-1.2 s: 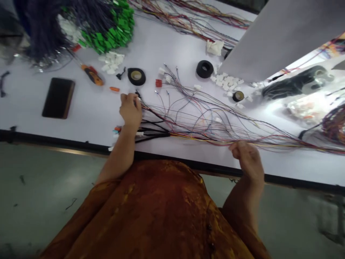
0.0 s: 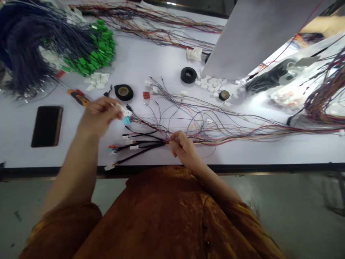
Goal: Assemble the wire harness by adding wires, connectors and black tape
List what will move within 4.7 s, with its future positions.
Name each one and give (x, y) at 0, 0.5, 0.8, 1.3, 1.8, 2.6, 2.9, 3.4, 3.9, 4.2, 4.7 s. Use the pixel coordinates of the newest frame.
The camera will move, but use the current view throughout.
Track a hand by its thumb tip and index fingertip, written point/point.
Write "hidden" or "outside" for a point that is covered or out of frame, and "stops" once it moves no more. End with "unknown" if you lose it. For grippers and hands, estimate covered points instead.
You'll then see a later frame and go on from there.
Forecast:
small white connector: (120, 110) (160, 146) (161, 147) (159, 147) (163, 153) (172, 129) (171, 128) (169, 126) (169, 124) stops
thin red wire: (208, 155) (208, 158) (206, 158) (204, 159) (205, 158) (185, 152) (181, 149) (181, 148) (180, 148) (179, 148) (177, 143)
left hand: (122, 106)/(119, 104) (157, 142)/(159, 142) (157, 143)/(159, 143) (157, 145)/(159, 144) (162, 149)/(161, 150) (156, 142)/(156, 143) (152, 136)/(153, 138) (154, 137)/(158, 129) (157, 139)/(161, 129) (157, 139)/(162, 133) (148, 126)/(149, 119)
right hand: (170, 142)/(169, 141) (172, 151)/(171, 154) (171, 151)/(169, 154) (171, 150)/(171, 155) (168, 154)/(170, 158) (170, 130)/(169, 130) (166, 131)/(164, 126) (167, 127)/(164, 126) (165, 124)/(162, 126) (161, 121)/(162, 124) (164, 122)/(163, 124)

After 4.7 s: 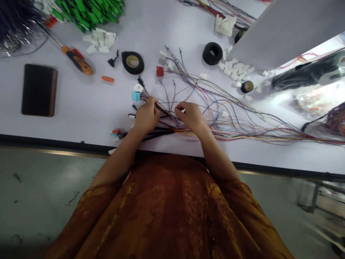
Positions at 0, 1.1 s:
small white connector: (183, 110) (184, 94)
thin red wire: (189, 133) (188, 124)
right hand: (178, 107)/(175, 110) (190, 91)/(186, 97)

